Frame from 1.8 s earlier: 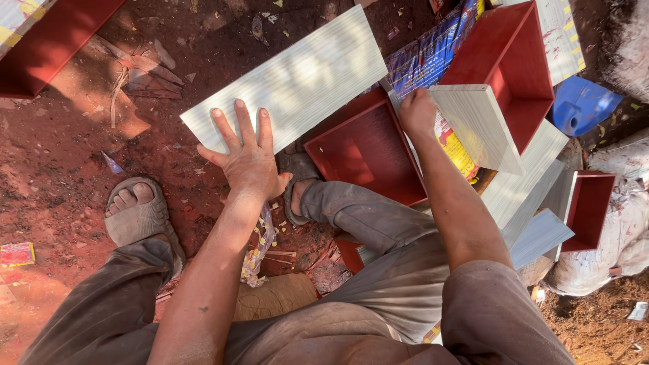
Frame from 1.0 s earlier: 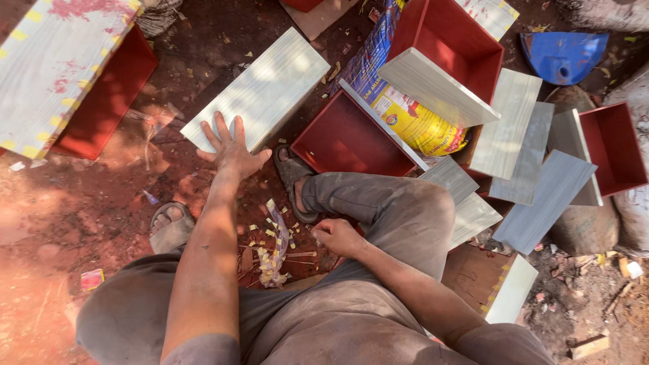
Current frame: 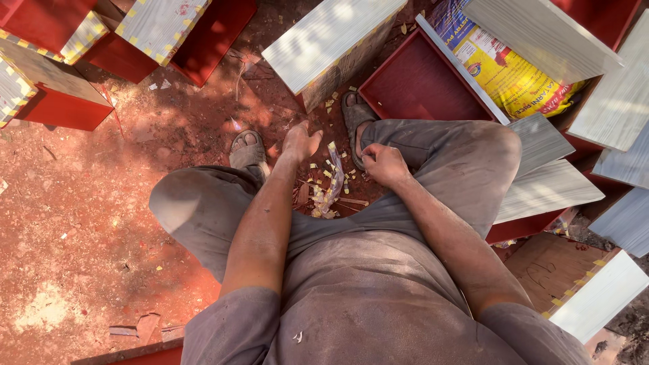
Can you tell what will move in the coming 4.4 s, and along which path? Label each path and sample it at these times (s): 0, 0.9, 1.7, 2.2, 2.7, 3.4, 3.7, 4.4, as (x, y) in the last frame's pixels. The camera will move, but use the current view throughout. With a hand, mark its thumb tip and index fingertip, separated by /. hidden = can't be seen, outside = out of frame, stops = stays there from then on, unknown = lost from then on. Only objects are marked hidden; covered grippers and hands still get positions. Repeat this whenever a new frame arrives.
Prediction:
left hand: (319, 133)/(303, 121) (323, 150)/(309, 134) (354, 169)/(358, 169) (355, 162)/(354, 165) (359, 146)/(356, 150) (354, 156)/(350, 152) (353, 148)/(334, 161) (361, 170)/(365, 155)
right hand: (365, 158)/(365, 154) (359, 169)/(359, 156) (365, 165)/(371, 137) (368, 171)/(374, 142) (367, 165)/(370, 153) (361, 162)/(360, 157) (359, 162)/(360, 162) (361, 161)/(367, 148)

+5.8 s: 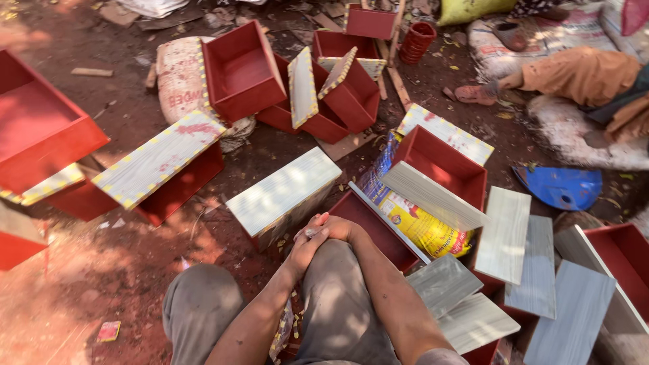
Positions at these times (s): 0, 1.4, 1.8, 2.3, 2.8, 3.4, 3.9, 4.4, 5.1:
small silvery blade: (310, 233) (321, 229) (329, 226) (324, 223) (330, 223) (334, 224) (336, 222) stops
left hand: (326, 230)/(327, 214) (335, 227)/(334, 213) (342, 223)/(341, 210) (342, 224)/(342, 210) (346, 223)/(348, 210) (351, 226)/(352, 213) (354, 225)/(356, 214) (356, 224)/(358, 212) (352, 221)/(355, 208)
right hand: (305, 232)/(301, 235) (315, 225)/(310, 229) (319, 223)/(313, 226) (313, 221)/(307, 222) (320, 219)/(312, 221) (322, 222)/(315, 223) (324, 221)/(318, 221) (325, 221)/(318, 220) (324, 214)/(317, 214)

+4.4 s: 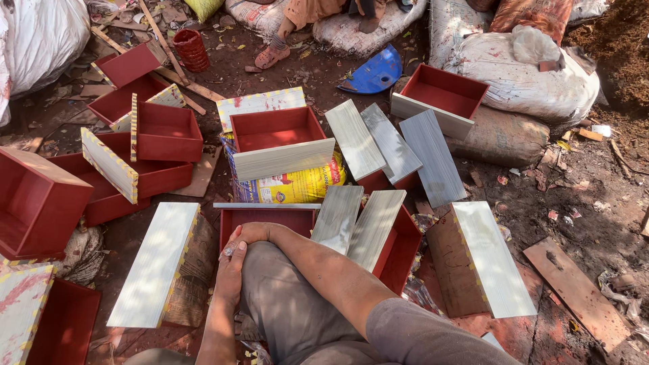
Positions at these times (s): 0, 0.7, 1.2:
right hand: (229, 251)/(225, 254) (223, 248)/(219, 251) (216, 252)/(214, 255)

